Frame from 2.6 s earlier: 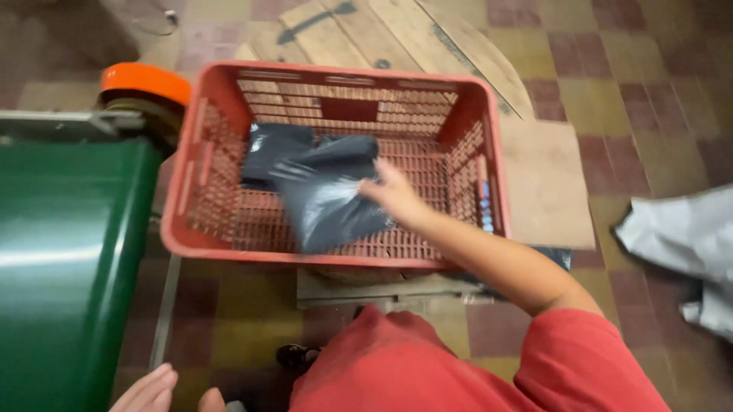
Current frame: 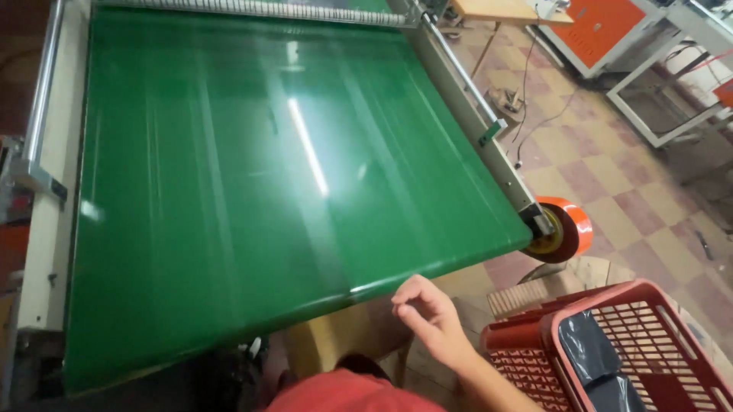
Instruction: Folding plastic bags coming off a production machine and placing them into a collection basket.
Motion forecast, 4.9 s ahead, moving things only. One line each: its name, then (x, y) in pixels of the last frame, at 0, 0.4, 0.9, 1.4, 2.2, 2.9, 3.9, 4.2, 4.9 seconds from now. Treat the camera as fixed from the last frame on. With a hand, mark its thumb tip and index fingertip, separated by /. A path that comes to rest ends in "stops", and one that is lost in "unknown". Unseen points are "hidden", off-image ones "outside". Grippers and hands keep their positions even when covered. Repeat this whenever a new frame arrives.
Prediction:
black plastic bag: hidden (359, 5) (359, 5) (436, 127) (465, 126) (402, 174) (404, 181) (396, 200) (398, 198)
left hand: (367, 17)/(372, 29) (306, 31)/(310, 37) unknown
right hand: (405, 303)/(400, 303) (420, 240)/(419, 240) (432, 210)/(436, 202) (440, 214)/(465, 211) (475, 227)/(462, 214) (410, 159)/(414, 159) (430, 215)/(431, 209) (433, 227)/(431, 222) (409, 201)/(423, 179)

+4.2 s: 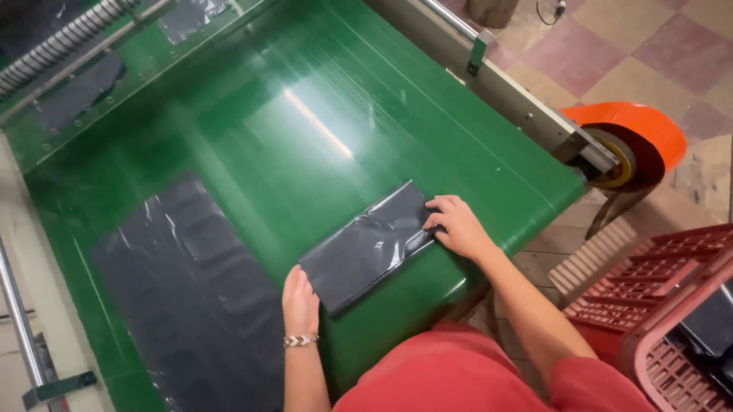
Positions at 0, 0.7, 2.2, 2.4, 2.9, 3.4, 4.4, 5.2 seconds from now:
black plastic bag: (366, 247) (365, 251) (396, 233) stops
black plastic bag: (192, 300) (192, 300) (199, 314) (201, 310) (198, 307) (218, 330) (241, 281) (255, 296)
left hand: (302, 278)/(298, 269) (363, 305)/(342, 272) (326, 372)/(282, 355) (332, 382)/(289, 357) (300, 365)/(277, 350) outside (205, 369)/(191, 363) (272, 323)/(244, 299)
right hand: (436, 231)/(430, 228) (390, 223)/(397, 185) (324, 342)/(313, 326) (304, 339)/(292, 325) (282, 349)/(269, 354) (317, 356)/(323, 348) (307, 294)/(312, 263) (251, 228)/(240, 201)

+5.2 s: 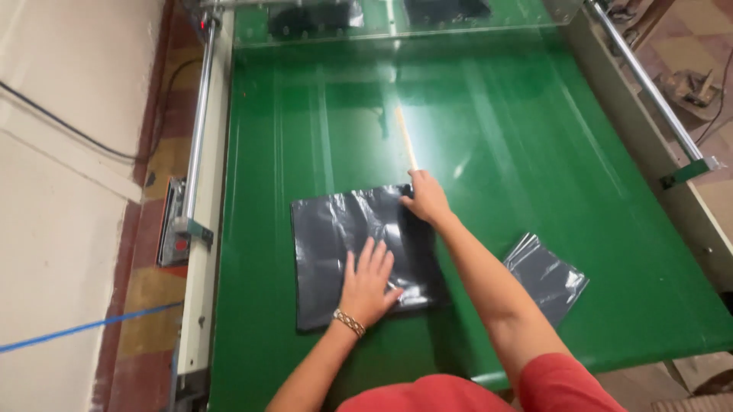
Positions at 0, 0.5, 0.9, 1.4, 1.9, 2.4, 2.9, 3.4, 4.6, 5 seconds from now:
black plastic bag: (547, 278) (547, 278) (547, 278) (547, 278) (547, 278) (547, 278) (529, 273) (529, 273) outside outside
black plastic bag: (364, 257) (368, 265) (363, 284) (367, 280) (409, 287) (410, 285) (527, 273) (536, 271) outside outside
left hand: (404, 291)/(391, 255) (304, 239)/(339, 237) (279, 262)/(304, 258) (317, 322)/(314, 323) (376, 262)/(388, 297) (395, 269)/(384, 266) (506, 257)/(495, 251) (526, 253)/(512, 244) (539, 390)/(547, 378) outside
right hand: (403, 199)/(409, 172) (402, 230)/(406, 220) (432, 308)/(428, 305) (416, 326)/(406, 294) (412, 330)/(404, 338) (430, 293)/(421, 295) (555, 295)/(592, 272) (565, 288)/(603, 270) outside outside

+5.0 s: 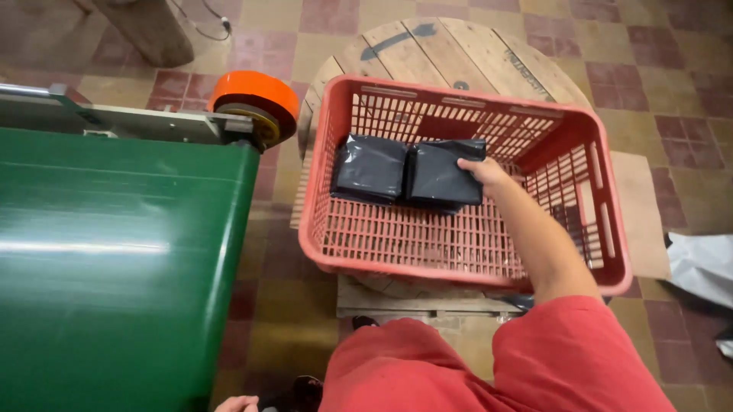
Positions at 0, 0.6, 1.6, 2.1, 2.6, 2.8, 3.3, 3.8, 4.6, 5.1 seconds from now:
left hand: (252, 399)/(257, 392) (298, 367)/(291, 359) (313, 357)/(310, 355) outside outside outside outside outside outside outside
right hand: (452, 163)/(460, 161) (444, 159)/(452, 143) (408, 183)/(407, 153) unknown

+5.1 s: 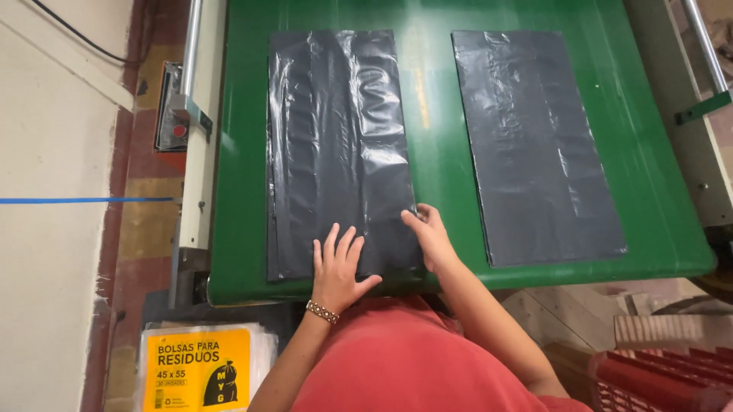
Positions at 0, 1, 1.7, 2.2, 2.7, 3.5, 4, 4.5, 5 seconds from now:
black plastic bag: (340, 154) (343, 159) (368, 192) (361, 169) (364, 161) (362, 190) (369, 196) (374, 188) (375, 199)
left hand: (382, 279)/(361, 239) (377, 278)/(361, 239) (318, 239)/(315, 230) (308, 128)/(298, 124) (319, 119)/(296, 107) (290, 193)/(277, 181) (374, 202)/(362, 172) (324, 228)/(319, 225) (338, 177)/(346, 198)
right hand: (405, 212)/(421, 207) (384, 239)/(389, 237) (457, 251)/(454, 220) (405, 115)/(414, 111) (393, 118)/(403, 103) (420, 209)/(420, 202) (351, 201)/(360, 163) (360, 226)/(361, 185) (389, 220)/(381, 221)

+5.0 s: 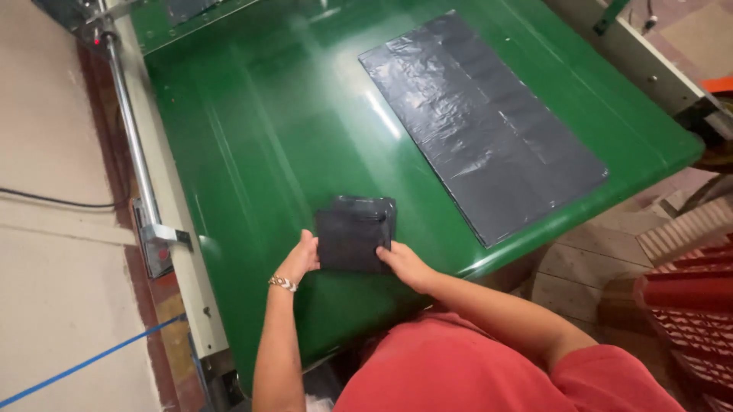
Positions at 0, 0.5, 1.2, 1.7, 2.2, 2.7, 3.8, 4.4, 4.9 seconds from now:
black plastic bag: (481, 128) (481, 128) (478, 122) (485, 113) (462, 156) (442, 157) (469, 164) (502, 165) (503, 165)
left hand: (315, 229)/(333, 243) (324, 236)/(311, 247) (521, 255)/(502, 219) (475, 229)/(477, 217) (406, 144)/(402, 145) (390, 139)/(377, 134) (449, 216)/(430, 198) (509, 186)/(501, 191) (486, 149)/(470, 153)
right hand: (375, 248)/(370, 252) (474, 198)/(470, 190) (569, 165)/(578, 162) (592, 133)/(583, 121) (525, 111)/(517, 103) (463, 104)/(483, 82) (541, 154)/(527, 156) (497, 214)/(485, 205) (523, 177)/(515, 177)

